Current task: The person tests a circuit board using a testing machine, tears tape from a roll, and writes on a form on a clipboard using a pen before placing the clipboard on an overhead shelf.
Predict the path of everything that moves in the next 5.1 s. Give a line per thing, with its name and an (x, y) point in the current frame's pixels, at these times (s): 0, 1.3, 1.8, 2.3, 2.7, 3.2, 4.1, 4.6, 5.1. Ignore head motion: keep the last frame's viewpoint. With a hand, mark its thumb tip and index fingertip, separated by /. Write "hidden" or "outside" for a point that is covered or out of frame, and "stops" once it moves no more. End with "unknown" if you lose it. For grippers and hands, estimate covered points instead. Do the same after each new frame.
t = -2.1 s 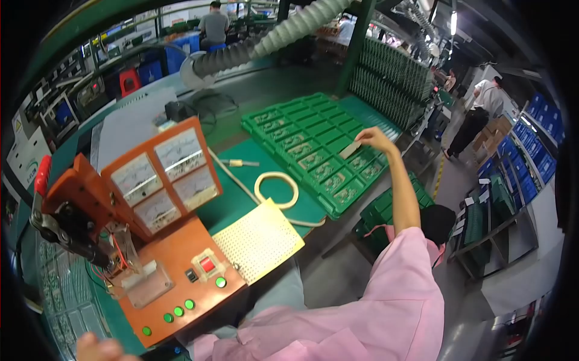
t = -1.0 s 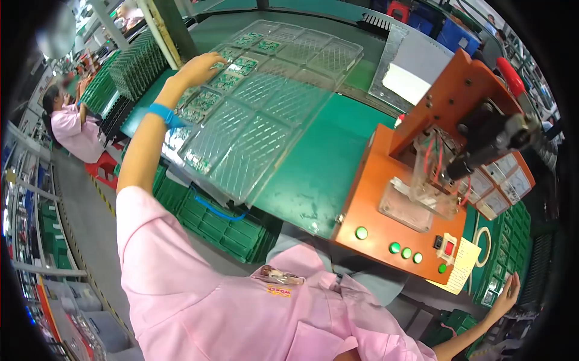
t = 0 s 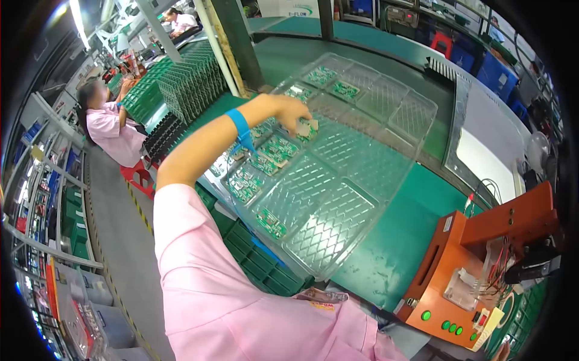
small green circuit board: (307, 129) (420, 197) (442, 196) (447, 351) (452, 350) (468, 296) stops
left hand: (289, 134)/(300, 121) (411, 200)/(419, 185) (433, 205)/(454, 177) (435, 348)/(463, 330) (433, 360)/(446, 348) (453, 300)/(464, 287) (455, 294)/(459, 278) (458, 276)/(465, 249) unknown

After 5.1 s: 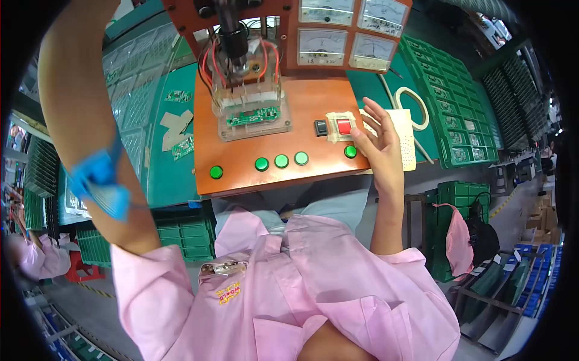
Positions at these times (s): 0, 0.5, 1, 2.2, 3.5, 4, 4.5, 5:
right hand: (351, 132)/(362, 103) (342, 131)/(353, 99) (285, 194)/(284, 161) (346, 116)/(345, 97) (322, 161)/(324, 134) (323, 161)/(325, 131) (323, 152)/(325, 123) (323, 156)/(326, 125)

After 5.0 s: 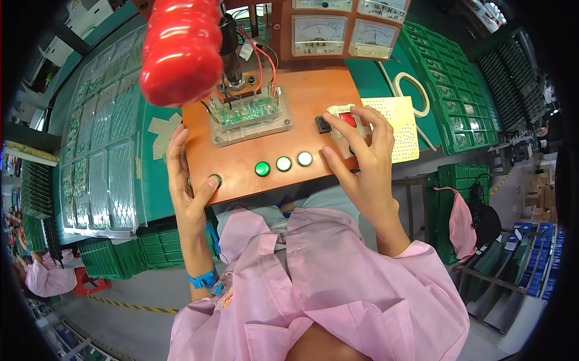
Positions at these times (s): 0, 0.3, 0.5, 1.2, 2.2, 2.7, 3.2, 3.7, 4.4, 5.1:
red-handled clamp lever: (182, 51) (182, 51) (182, 51) (182, 51) (168, 44) hidden hidden hidden hidden hidden
roll of masking tape: (411, 94) (411, 94) (411, 94) (411, 94) (411, 94) (411, 94) (413, 88) (413, 124) (432, 141) (380, 135)
right hand: (327, 154)/(329, 122) (329, 154)/(329, 122) (328, 152)/(328, 122) (329, 155)/(326, 129) (427, 140)/(434, 121) (423, 98)/(421, 84) (424, 109)/(421, 100) (392, 178)/(406, 162) (471, 155)/(458, 127) (381, 182)/(390, 158)

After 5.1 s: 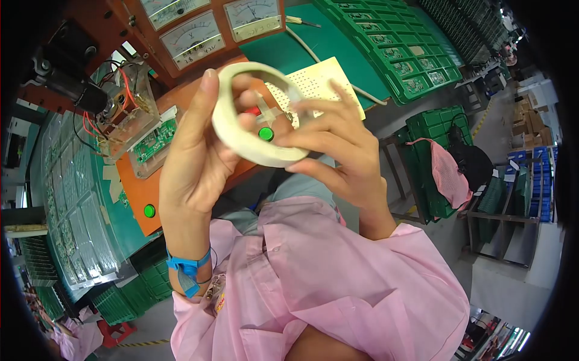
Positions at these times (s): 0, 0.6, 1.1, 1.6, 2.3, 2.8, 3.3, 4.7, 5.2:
roll of masking tape: (262, 115) (339, 112) (274, 100) (325, 99) (288, 90) (286, 104) (321, 129) (187, 337) (182, 329)
left hand: (202, 79)/(247, 77) (302, 148)/(304, 117) (237, 95)/(250, 88) (305, 140)/(300, 101) (246, 111)/(255, 79) (261, 122)/(259, 90) (287, 186)/(285, 143) (195, 359)/(180, 343) (194, 350)/(178, 345)
right hand: (288, 166)/(286, 136) (402, 81)/(390, 73) (296, 156)/(290, 123) (367, 102)/(331, 74) (313, 142)/(297, 107) (294, 167)/(287, 136) (394, 106)/(343, 82) (174, 326)/(181, 328) (184, 323)/(183, 324)

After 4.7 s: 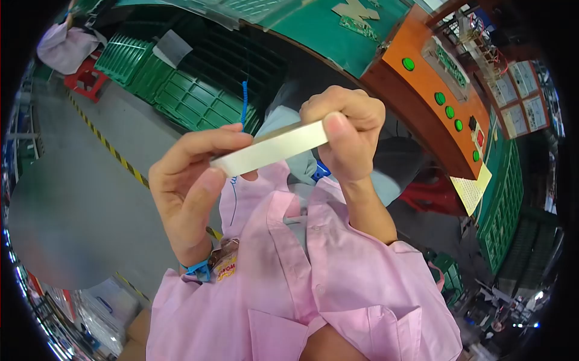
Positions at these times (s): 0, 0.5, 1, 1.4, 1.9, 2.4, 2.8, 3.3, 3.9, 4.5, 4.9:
roll of masking tape: (274, 146) (280, 132) (242, 96) (238, 72) outside hidden (84, 23) (95, 25) (127, 9) (154, 26) (160, 24)
left hand: (222, 181)/(236, 137) (242, 170)/(244, 135) (204, 137)/(193, 113) (196, 98)/(193, 81) outside unknown
right hand: (316, 116)/(306, 131) (302, 133)/(306, 133) (239, 166)/(249, 139) (230, 132)/(235, 111) (193, 16)/(196, 3) unknown

